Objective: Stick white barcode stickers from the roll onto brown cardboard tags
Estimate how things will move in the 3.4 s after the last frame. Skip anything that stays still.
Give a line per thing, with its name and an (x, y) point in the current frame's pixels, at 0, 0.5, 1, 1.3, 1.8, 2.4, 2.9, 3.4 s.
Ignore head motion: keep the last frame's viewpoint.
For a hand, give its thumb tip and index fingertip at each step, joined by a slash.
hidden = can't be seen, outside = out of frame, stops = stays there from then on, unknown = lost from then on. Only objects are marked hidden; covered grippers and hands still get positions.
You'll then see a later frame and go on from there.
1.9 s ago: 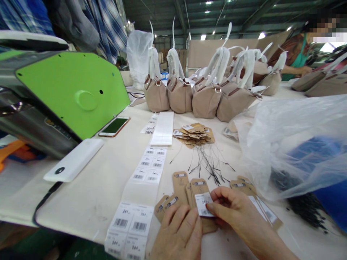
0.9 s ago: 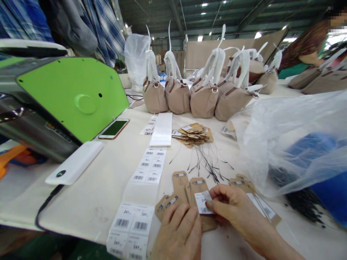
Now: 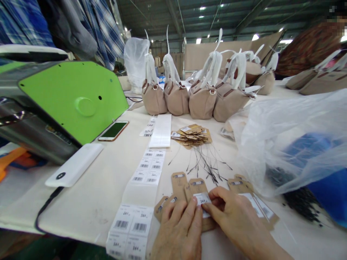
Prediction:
left hand: (198, 223)/(201, 207) (198, 226)/(202, 210) (198, 228)/(202, 209) (195, 227)/(202, 209) (195, 230)/(203, 219) (199, 231)/(203, 217) (195, 230)/(202, 217) (192, 228)/(200, 214)
right hand: (209, 203)/(208, 206) (216, 211)/(207, 199) (221, 213)/(207, 192) (223, 218)/(207, 200) (230, 231)/(216, 222) (206, 189)/(201, 183) (206, 189)/(200, 183) (202, 188)/(204, 186)

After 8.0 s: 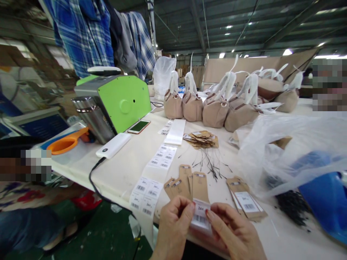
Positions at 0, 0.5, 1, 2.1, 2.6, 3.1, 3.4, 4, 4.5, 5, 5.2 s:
white barcode sticker: (201, 214) (219, 198) (206, 185) (201, 190) (200, 190) stops
left hand: (195, 202)/(193, 212) (179, 194)/(182, 187) (195, 203)/(199, 198) (191, 198)/(195, 201) (192, 193)/(196, 198) unknown
right hand: (210, 210)/(207, 214) (220, 195)/(221, 199) (207, 179)/(211, 188) (199, 180)/(204, 193) unknown

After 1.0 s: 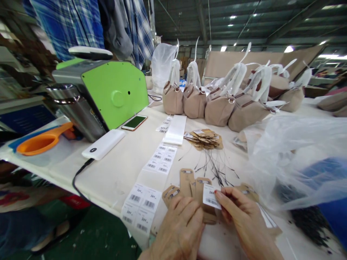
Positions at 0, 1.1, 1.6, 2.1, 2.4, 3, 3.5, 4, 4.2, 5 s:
white barcode sticker: (212, 196) (205, 201) (204, 201) stops
left hand: (199, 220)/(204, 213) (195, 213)/(199, 216) (196, 209)/(200, 212) unknown
right hand: (215, 191)/(217, 201) (204, 191)/(209, 204) unknown

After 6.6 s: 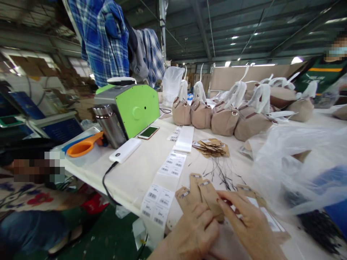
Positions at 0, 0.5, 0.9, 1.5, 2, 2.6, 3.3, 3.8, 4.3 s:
white barcode sticker: (237, 212) (251, 205) stops
brown cardboard tag: (235, 209) (247, 200) stops
white barcode sticker: hidden hidden hidden hidden hidden hidden hidden (150, 224) (163, 233)
brown cardboard tag: (186, 199) (184, 197) (189, 198) (208, 198) stops
left hand: (214, 228)/(217, 227) (193, 226)/(197, 217) (193, 226)/(196, 220) (141, 210)/(138, 204) (144, 227)/(143, 219) (139, 227)/(144, 222) (139, 234)/(146, 219) (131, 221)/(132, 225) (155, 227)/(152, 242)
right hand: (226, 201)/(220, 194) (190, 195)/(187, 194) (191, 190)/(189, 189) (185, 201)/(184, 193) (156, 228)/(150, 211) (151, 224)/(148, 209) (153, 208)/(150, 206) (157, 226)/(157, 211) (173, 235)/(170, 226)

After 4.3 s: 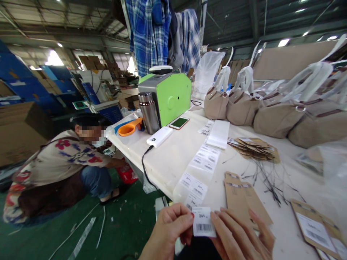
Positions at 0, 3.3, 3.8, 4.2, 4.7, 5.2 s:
white barcode sticker: (203, 222) hidden (261, 196) (258, 198) (275, 209) (276, 212)
brown cardboard tag: (252, 202) (252, 202) (252, 202) (248, 212) (249, 212) (245, 214)
left hand: (197, 213)/(191, 225) (224, 216)/(224, 200) (240, 220)/(230, 195) (247, 226)/(236, 200) (244, 229)/(237, 204) (245, 236)/(234, 205)

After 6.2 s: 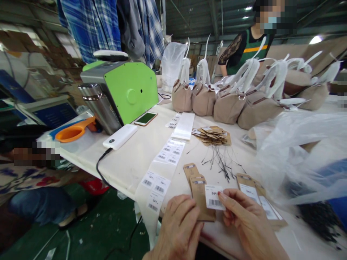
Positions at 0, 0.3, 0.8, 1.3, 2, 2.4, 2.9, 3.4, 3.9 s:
white barcode sticker: (215, 197) (213, 192) (213, 192) (207, 199) (203, 201) stops
left hand: (195, 221)/(200, 210) (192, 218)/(195, 205) (198, 213)/(199, 205) (198, 217)/(201, 210) (193, 212)/(197, 209) (194, 214)/(197, 208) (194, 215)/(196, 208) (196, 211)/(200, 205) (195, 213)/(201, 205)
right hand: (220, 193)/(222, 198) (219, 190)/(220, 194) (217, 190)/(219, 194) (209, 193)/(213, 204) (205, 193)/(210, 206) (204, 191)/(208, 205) (205, 192)/(208, 205) (204, 194)/(208, 206) (205, 197)/(210, 206)

